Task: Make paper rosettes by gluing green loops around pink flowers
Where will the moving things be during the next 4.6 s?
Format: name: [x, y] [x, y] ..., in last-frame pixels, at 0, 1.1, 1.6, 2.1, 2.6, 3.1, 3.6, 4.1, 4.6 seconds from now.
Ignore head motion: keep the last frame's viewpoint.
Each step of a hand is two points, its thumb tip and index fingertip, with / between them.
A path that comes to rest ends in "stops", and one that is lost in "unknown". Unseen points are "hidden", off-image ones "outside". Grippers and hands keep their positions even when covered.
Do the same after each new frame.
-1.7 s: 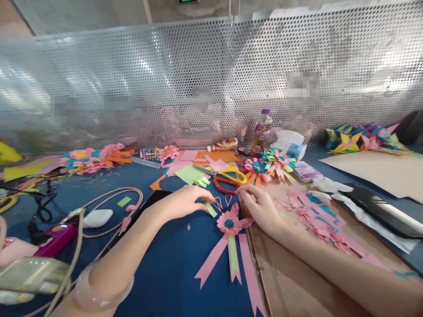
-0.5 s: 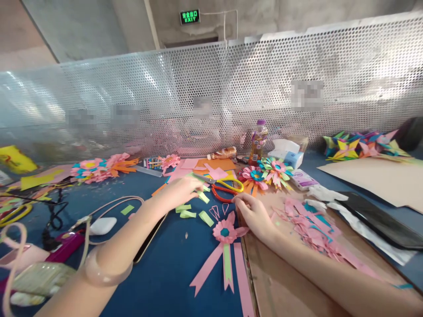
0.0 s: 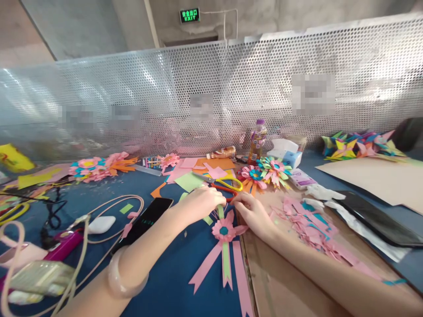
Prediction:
green paper loop: [182, 207] [182, 207] [182, 207] [182, 207] [182, 207] [189, 205] [205, 226] [205, 230] [205, 230]
left hand: [217, 205]/[223, 209] [203, 217]/[209, 212] [206, 218]/[211, 219] [208, 219]/[211, 220] [178, 203]/[182, 199] [185, 205]/[186, 206] [196, 224]/[199, 226] [196, 223]/[200, 219] [183, 210]/[186, 211]
right hand: [237, 202]/[232, 207] [229, 216]/[234, 223] [234, 222]/[231, 230] [233, 219]/[232, 225] [229, 206]/[240, 219] [234, 200]/[246, 210] [234, 200]/[246, 210] [234, 200]/[246, 211] [234, 198]/[242, 211]

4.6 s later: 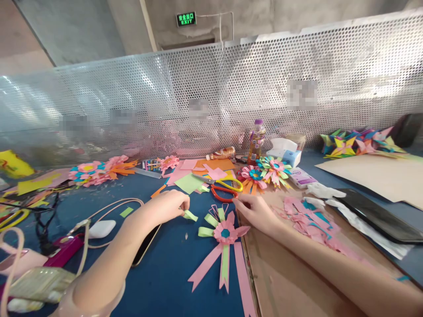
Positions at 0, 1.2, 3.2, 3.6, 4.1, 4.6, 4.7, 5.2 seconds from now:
green paper loop: [190, 216] [239, 222] stops
green paper loop: [183, 200] [183, 200] hidden [199, 222] [210, 242] [207, 241] [209, 242] [210, 236]
green paper loop: [204, 188] [204, 188] hidden [227, 205] [247, 256] [250, 250] [249, 248] [246, 245]
left hand: [183, 213]/[186, 213] [220, 234]/[218, 231] unknown
right hand: [234, 199]/[242, 212] [253, 212]/[249, 221] [196, 190]/[194, 189] [221, 210]/[223, 210] [248, 243]/[246, 249] [260, 257]/[254, 255] [260, 257]/[255, 255] [255, 254]/[257, 256]

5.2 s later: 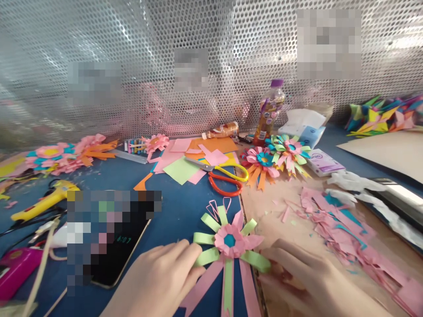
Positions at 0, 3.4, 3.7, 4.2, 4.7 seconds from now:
green paper loop: [208, 256] [209, 269] [209, 269] hidden hidden
left hand: [194, 261]/[196, 268] [178, 235]/[183, 229] [205, 248]/[210, 243] [211, 259]/[224, 256] [219, 260]/[219, 261]
right hand: [268, 274]/[270, 276] outside outside outside outside

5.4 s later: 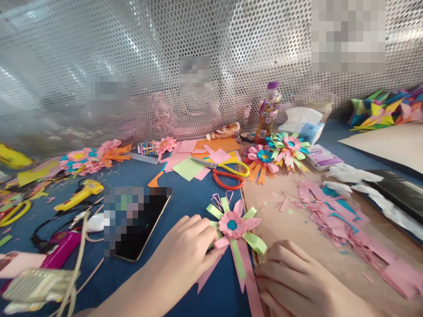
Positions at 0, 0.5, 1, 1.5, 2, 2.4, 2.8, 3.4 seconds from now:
green paper loop: [221, 242] [216, 242] [211, 242] [212, 238] [213, 237] [210, 240] stops
green paper loop: [255, 242] [253, 238] [255, 242] [254, 242] [248, 238] [251, 239] stops
left hand: [221, 242]/[212, 249] [222, 241]/[213, 247] [206, 256]/[206, 246] [207, 245]/[205, 243] [211, 245]/[209, 241] [210, 198]/[214, 199] [215, 195]/[214, 198] [212, 209]/[215, 209]
right hand: [268, 283]/[262, 295] [250, 283]/[241, 272] [252, 278]/[255, 279] [252, 280]/[247, 269] [255, 282]/[244, 260] [268, 286]/[253, 268] [275, 281]/[258, 270] [270, 238]/[254, 224]

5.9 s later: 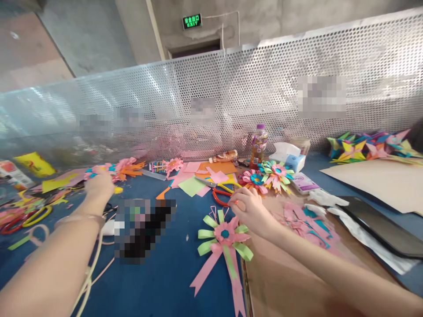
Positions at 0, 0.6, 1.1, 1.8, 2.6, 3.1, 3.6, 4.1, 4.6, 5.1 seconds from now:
green paper loop: [221, 217] [221, 217] [221, 217] [222, 212] [191, 176] stops
yellow hot glue gun: [114, 188] [196, 153] [233, 160] [224, 169] [215, 186] stops
left hand: [122, 174]/[103, 164] [193, 168]/[164, 145] [204, 181]/[206, 173] [214, 205]/[216, 204] [190, 180]/[192, 176] stops
right hand: [233, 203]/[229, 208] [199, 176]/[195, 176] [220, 168]/[216, 170] [218, 177]/[218, 182] [207, 193]/[209, 202] stops

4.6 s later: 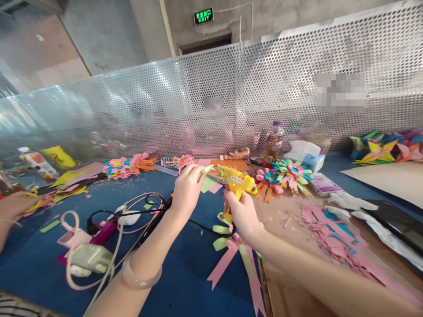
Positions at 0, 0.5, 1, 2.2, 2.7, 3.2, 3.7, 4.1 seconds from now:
green paper loop: [208, 168] [208, 168] [207, 168] [192, 157] [178, 156] [180, 161] [218, 193] [229, 207]
yellow hot glue gun: [236, 180] [236, 180] [236, 180] hidden hidden [130, 190] stops
pink paper flower with blue center: [238, 236] [238, 236] [238, 236] [238, 236] [238, 236] [238, 236] [238, 234] [234, 219]
left hand: [206, 174]/[208, 170] [205, 173]/[207, 169] [204, 173]/[207, 170] [201, 162]/[197, 158] [192, 160]/[192, 157] [191, 161]/[191, 154] [219, 194]/[219, 190] [230, 208]/[231, 201]

